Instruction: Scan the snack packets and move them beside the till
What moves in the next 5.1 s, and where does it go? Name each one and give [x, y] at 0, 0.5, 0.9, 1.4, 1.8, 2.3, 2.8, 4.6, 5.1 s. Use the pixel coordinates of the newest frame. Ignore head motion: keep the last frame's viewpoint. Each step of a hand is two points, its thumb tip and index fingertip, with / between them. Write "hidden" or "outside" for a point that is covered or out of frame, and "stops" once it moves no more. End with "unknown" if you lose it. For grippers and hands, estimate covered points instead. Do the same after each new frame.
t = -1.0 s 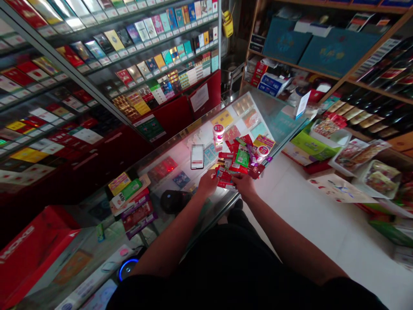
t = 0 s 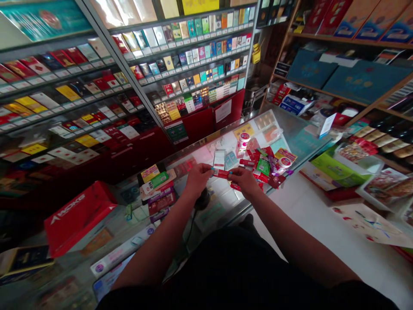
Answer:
small red and blue snack packet: [221, 173] [208, 172] [205, 174] [207, 178] [206, 181] [206, 180] [206, 178] [133, 215] [138, 220]
left hand: [215, 170]/[212, 169] [201, 172]/[198, 167] [196, 173]/[195, 168] [198, 177]/[197, 172] [198, 180]/[198, 173] [198, 179]/[197, 172] [197, 176]/[195, 169] [134, 215]/[128, 219] [137, 221]/[129, 227]
right hand: [227, 176]/[229, 173] [214, 172]/[216, 168] [211, 173]/[211, 168] [213, 177]/[213, 172] [213, 180]/[213, 175] [212, 178]/[213, 174] [211, 176]/[212, 172] [216, 181]/[219, 178] [223, 188]/[226, 185]

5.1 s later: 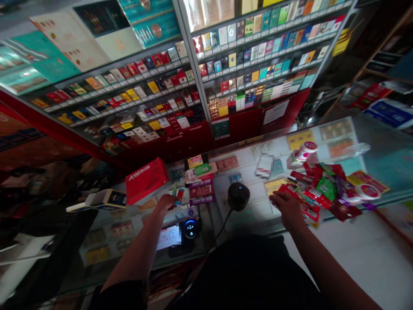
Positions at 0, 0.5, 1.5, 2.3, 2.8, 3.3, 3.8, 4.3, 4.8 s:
long red snack stick packet: [300, 204] [300, 204] [300, 204] [307, 203] [305, 202] [275, 180] [256, 171] [249, 168] [244, 169]
right hand: [268, 195]/[271, 193] [277, 206]/[277, 204] [326, 236]/[324, 234] [327, 220]/[322, 217] [317, 214]/[316, 213] [292, 188]/[291, 187] [272, 176]/[273, 176] [266, 173]/[268, 172] [259, 172]/[261, 171]

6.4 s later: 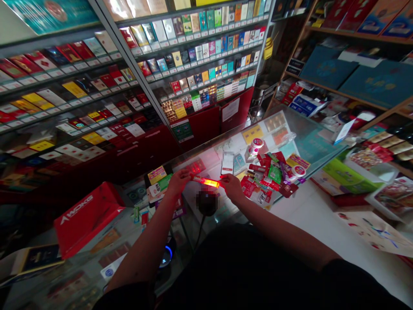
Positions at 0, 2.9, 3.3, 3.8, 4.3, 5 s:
long red snack stick packet: [206, 182] [138, 214] stops
red and white snack pouch: [256, 192] [256, 192] [261, 191] [273, 196] [287, 202] [262, 196]
left hand: [193, 176]/[190, 172] [214, 202]/[211, 197] [247, 204]/[244, 200] [251, 200]/[249, 195] [264, 200]/[262, 194] [248, 193]/[239, 191]
right hand: [219, 182]/[220, 179] [273, 200]/[275, 200] [268, 204]/[271, 211] [279, 204]/[278, 204] [294, 197]/[298, 198] [264, 193]/[265, 192]

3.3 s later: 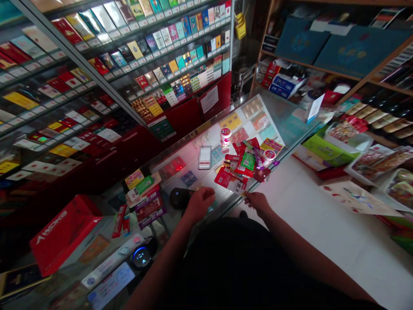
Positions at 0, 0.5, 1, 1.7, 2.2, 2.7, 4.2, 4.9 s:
red and white snack pouch: [231, 182] [235, 187] [240, 194] [220, 188] [199, 173] [192, 168] [182, 169] [177, 168]
left hand: [215, 197]/[215, 193] [221, 192]/[220, 187] [231, 191]/[230, 185] [211, 187]/[206, 186] [189, 175]/[185, 170] [181, 172]/[177, 167] [174, 173]/[170, 169] [163, 173]/[161, 168]
right hand: [243, 192]/[246, 198] [249, 192]/[248, 192] [257, 184]/[262, 185] [228, 184]/[231, 183] [207, 175]/[210, 171] [199, 171]/[202, 167] [190, 171]/[191, 169] [184, 170]/[186, 168]

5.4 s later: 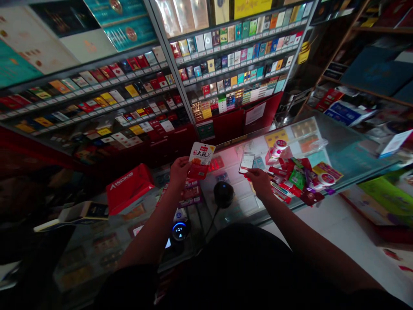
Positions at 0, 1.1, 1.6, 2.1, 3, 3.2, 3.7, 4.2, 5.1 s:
red and white snack pouch: [200, 161] [162, 202] [165, 198] stops
long red snack stick packet: [279, 195] [279, 195] [279, 195] [279, 195] [284, 199] [284, 199] [274, 189] [256, 177] [245, 175]
left hand: [193, 163]/[189, 159] [153, 202]/[151, 199] [173, 194]/[170, 194] [257, 197]/[254, 192] [272, 190]/[271, 191] [273, 193]/[270, 193] [266, 184]/[260, 178] [244, 171]/[238, 167] [233, 168]/[231, 165]
right hand: [245, 173]/[247, 172] [260, 212]/[262, 210] [272, 213]/[272, 213] [293, 205]/[293, 202] [301, 203]/[299, 206] [301, 204]/[301, 205] [292, 194]/[291, 191] [275, 180]/[277, 179] [260, 176]/[263, 178]

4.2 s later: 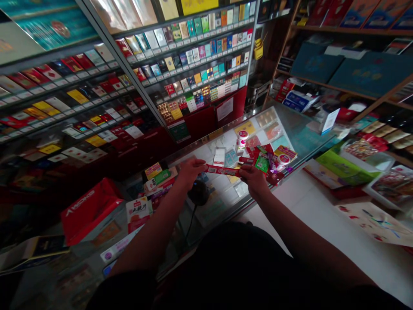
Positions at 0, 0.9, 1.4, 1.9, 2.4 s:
long red snack stick packet: [223, 171] [215, 170] [212, 173] [211, 175] [206, 173]
left hand: [209, 166]/[205, 164] [201, 165]/[200, 163] [200, 169]/[199, 166] [200, 170]/[199, 167] [196, 170]/[196, 167]
right hand: [239, 170]/[242, 168] [227, 169]/[231, 169] [224, 173]/[228, 172] [222, 174]/[227, 173] [218, 172]/[222, 171]

